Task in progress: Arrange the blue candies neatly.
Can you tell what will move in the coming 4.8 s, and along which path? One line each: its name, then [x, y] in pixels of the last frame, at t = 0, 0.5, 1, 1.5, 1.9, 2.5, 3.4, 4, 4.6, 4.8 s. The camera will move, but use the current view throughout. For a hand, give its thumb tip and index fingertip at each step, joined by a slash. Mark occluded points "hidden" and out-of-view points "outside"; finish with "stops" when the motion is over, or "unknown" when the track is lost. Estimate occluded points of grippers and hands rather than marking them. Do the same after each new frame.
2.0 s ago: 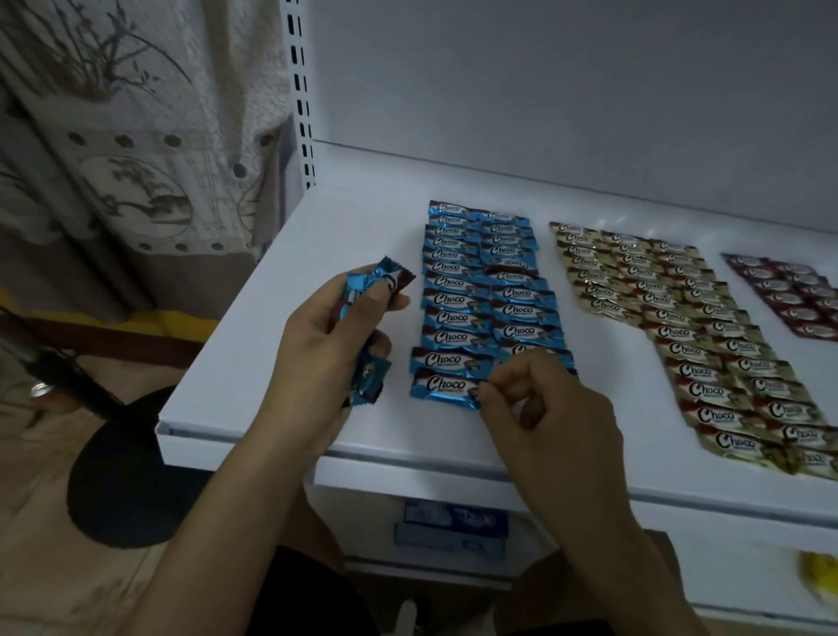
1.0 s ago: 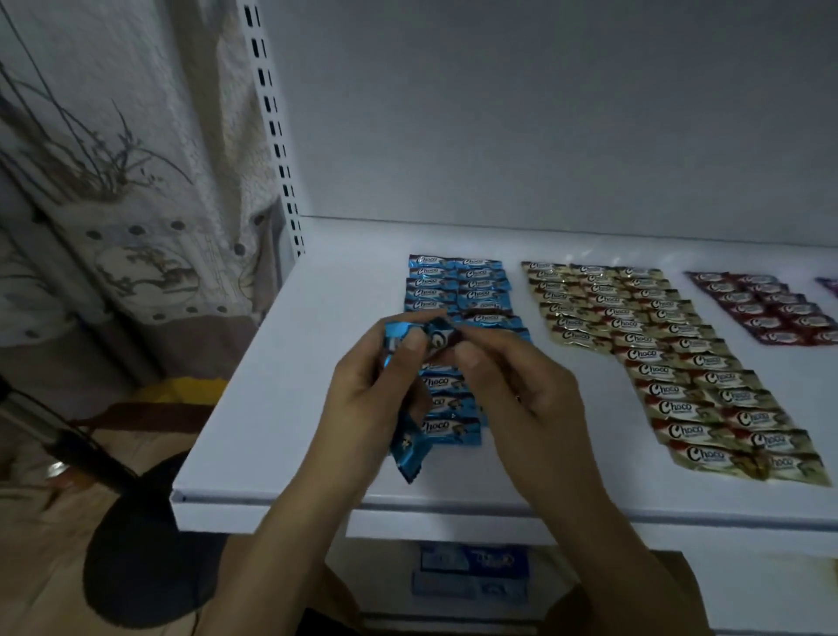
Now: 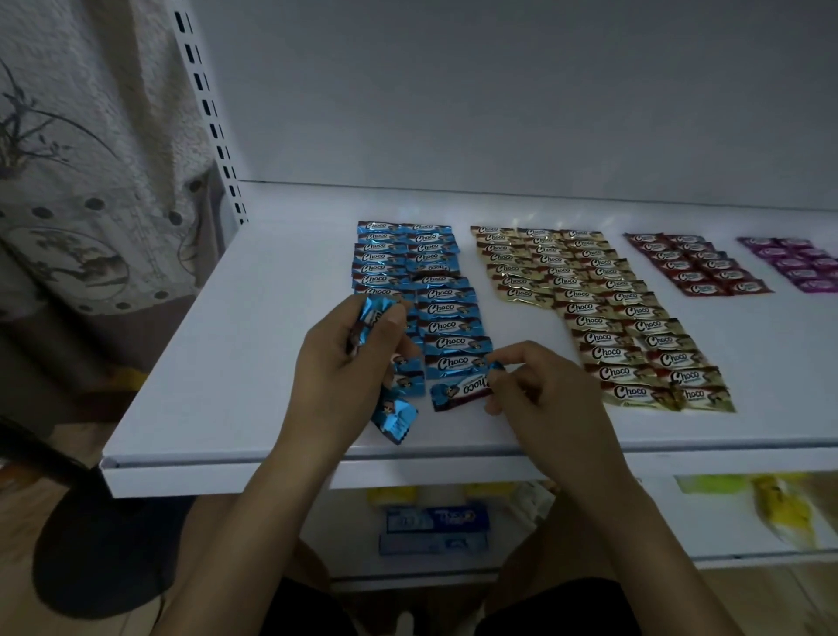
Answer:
bunch of blue candies: [384, 365] [409, 366] [418, 339] [370, 345] [367, 337] [309, 300] [273, 233] [279, 226] [254, 230] [256, 231]
blue Choco candy: [465, 387] [484, 372] [474, 303] [472, 377] [460, 380] [433, 368] stops
blue Choco candy: hidden hidden hidden hidden hidden [360, 289] [295, 205] [324, 229] [309, 249] [304, 241]
left hand: [390, 305]/[409, 305] [448, 324]/[454, 320] [455, 289]/[467, 286] [405, 301]/[395, 329] [393, 288]/[399, 307] [308, 236]/[332, 254] [300, 216]/[298, 230] [304, 220]/[310, 229] [267, 222]/[265, 239] [268, 218]/[268, 239]
right hand: [489, 371]/[484, 365] [513, 349]/[500, 342] [462, 322]/[466, 282] [467, 380]/[465, 358] [440, 376]/[445, 334] [372, 292]/[362, 284] [325, 222]/[305, 207] [329, 221]/[323, 216] [313, 246]/[306, 223] [295, 258]/[309, 239]

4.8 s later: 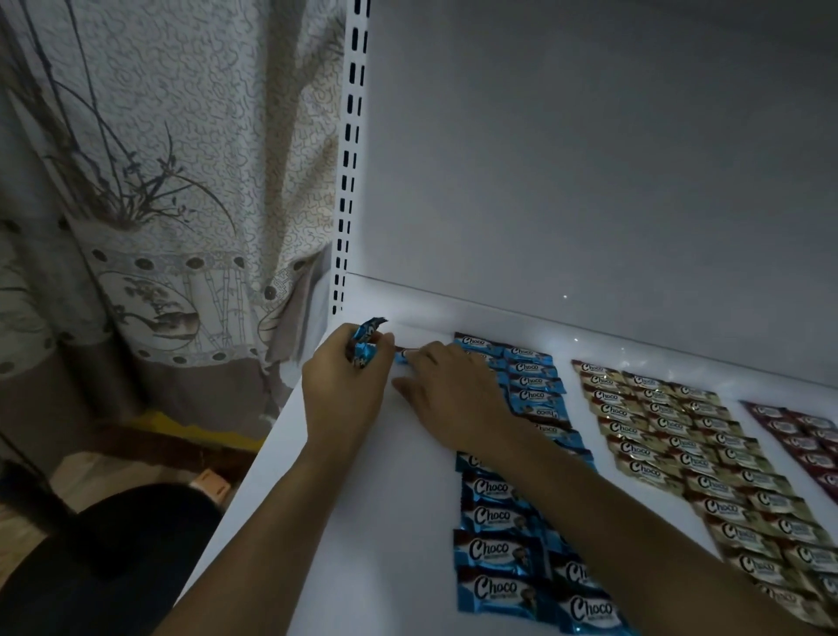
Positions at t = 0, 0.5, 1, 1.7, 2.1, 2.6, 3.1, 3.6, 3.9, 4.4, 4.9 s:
bunch of blue candies: [365, 341] [372, 340] [391, 354] [390, 357] [361, 347] [343, 341] [341, 339] [353, 343] [360, 345] [373, 357] [387, 369]
blue Choco candy: [406, 354] [408, 329] hidden hidden hidden [418, 329] stops
blue Choco candy: hidden hidden [430, 327] [436, 346] [409, 372] [404, 369] [402, 358] [408, 339] [419, 343] stops
left hand: [382, 330]/[374, 350] [389, 329]/[386, 337] [418, 337]/[418, 345] [420, 341]/[419, 343] [383, 319]/[385, 330] [360, 312]/[367, 319] [359, 312]/[366, 316] [348, 324]/[372, 321] [377, 309]/[391, 336] [358, 310]/[402, 341] [356, 306]/[406, 316]
right hand: [395, 373]/[406, 348] [423, 319]/[411, 328] [444, 323]/[435, 328] [459, 337]/[451, 333] [403, 340]/[386, 339] [422, 360]/[419, 345] [410, 357]/[408, 342] [424, 335]/[420, 327] [465, 308]/[452, 309] [427, 345]/[427, 353] [386, 345]/[383, 363]

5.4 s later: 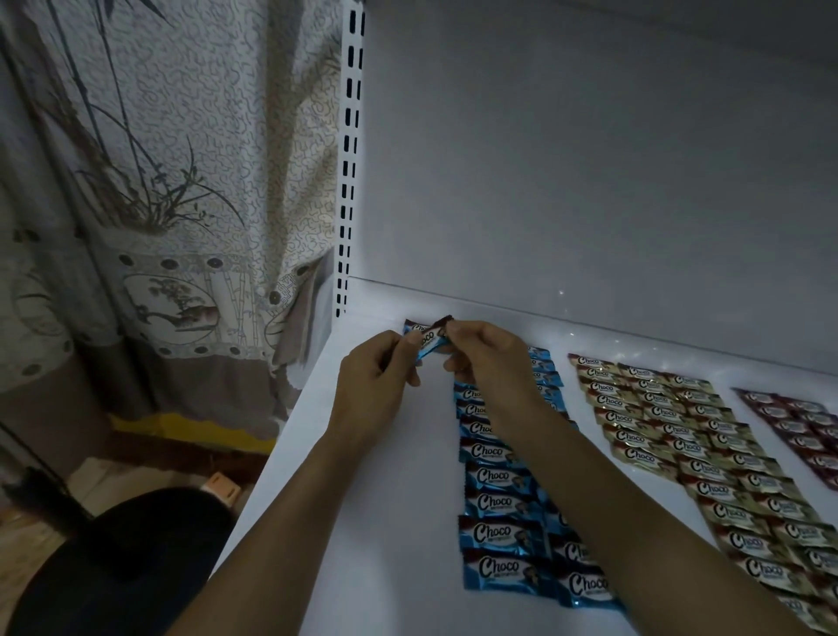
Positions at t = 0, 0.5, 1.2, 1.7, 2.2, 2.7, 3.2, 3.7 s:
blue Choco candy: [432, 337] [423, 354] [408, 354] [413, 353] [418, 353] [425, 353] stops
blue Choco candy: hidden hidden hidden [376, 362] [437, 316] [427, 333] [444, 327] [418, 368]
left hand: [408, 329]/[415, 368] [366, 320]/[383, 337] [364, 325]/[371, 309] [374, 326]/[373, 287] [421, 335]/[441, 330] [399, 334]/[421, 323] [390, 333]/[390, 306] [382, 352]/[389, 338]
right hand: [451, 327]/[441, 326] [445, 347]/[440, 341] [409, 371]/[407, 358] [361, 374]/[378, 363] [431, 332]/[438, 333] [446, 347]/[450, 304] [437, 336]/[435, 320] [420, 363]/[411, 345]

